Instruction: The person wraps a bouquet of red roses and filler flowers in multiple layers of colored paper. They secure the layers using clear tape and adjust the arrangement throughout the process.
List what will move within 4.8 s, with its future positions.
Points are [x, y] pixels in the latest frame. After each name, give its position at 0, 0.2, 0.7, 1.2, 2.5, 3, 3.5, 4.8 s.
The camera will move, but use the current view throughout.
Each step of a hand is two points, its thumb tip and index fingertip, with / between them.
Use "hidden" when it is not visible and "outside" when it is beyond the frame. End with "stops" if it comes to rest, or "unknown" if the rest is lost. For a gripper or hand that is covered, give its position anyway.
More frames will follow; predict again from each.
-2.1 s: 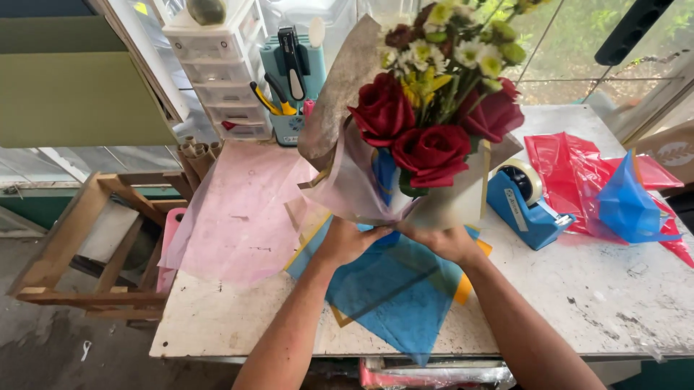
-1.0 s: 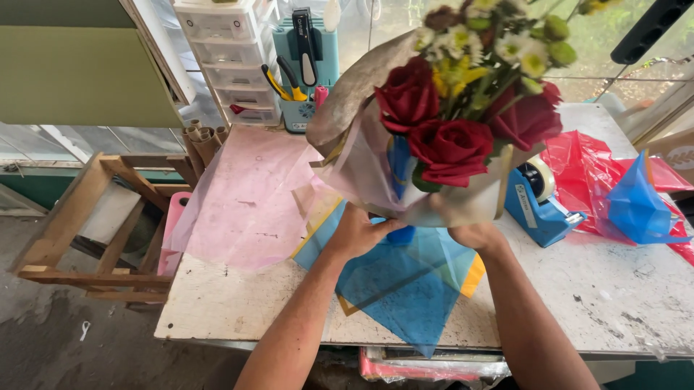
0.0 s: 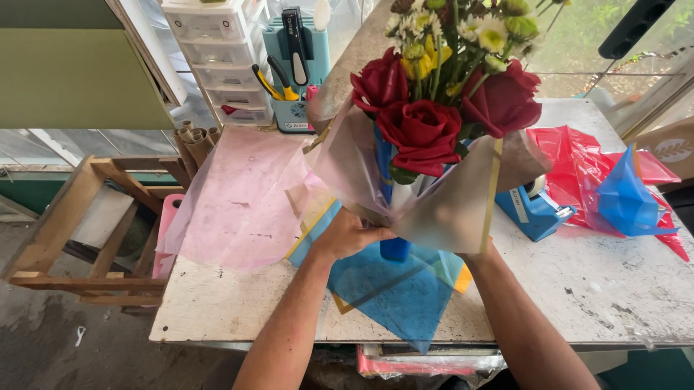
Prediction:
wrapped bouquet of red roses: [418, 135] [413, 129] [402, 122] [475, 135] [393, 117] [397, 120] [393, 137] [407, 206]
left hand: [393, 237]/[394, 213] [391, 232]/[391, 214] [397, 217]/[396, 206] [418, 249]/[413, 190] [358, 199]/[365, 151] [391, 187]/[391, 174] [392, 211]/[391, 192] [410, 237]/[402, 205]
right hand: [414, 230]/[425, 195] [429, 241]/[422, 198] [407, 215]/[398, 210] [442, 221]/[426, 196] [414, 212]/[416, 193] [414, 214]/[423, 194] [416, 231]/[413, 221] [418, 260]/[433, 231]

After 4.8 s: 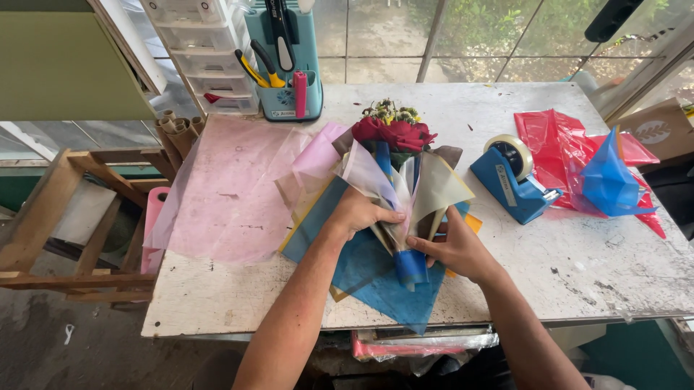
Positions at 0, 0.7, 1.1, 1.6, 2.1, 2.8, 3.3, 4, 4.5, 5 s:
orange paper sheet: [466, 233] [466, 233] [462, 255] [487, 260] [540, 262] [484, 268] [399, 181] [404, 321] [406, 338] [406, 327]
left hand: [402, 217]/[393, 185] [389, 187]/[364, 157] [370, 165]/[342, 147] [340, 149]/[317, 141] [338, 151]/[312, 135] [386, 229]/[433, 192] [364, 164]/[366, 157] [366, 298]/[363, 286] [363, 307]/[362, 292] [363, 304]/[351, 264]
right hand: [411, 239]/[425, 210] [460, 227]/[481, 203] [469, 228]/[471, 223] [517, 249]/[523, 238] [566, 271]/[587, 253] [508, 222]/[498, 209] [486, 165]/[481, 158] [470, 175]/[461, 175] [472, 178]/[464, 178] [438, 267]/[446, 223]

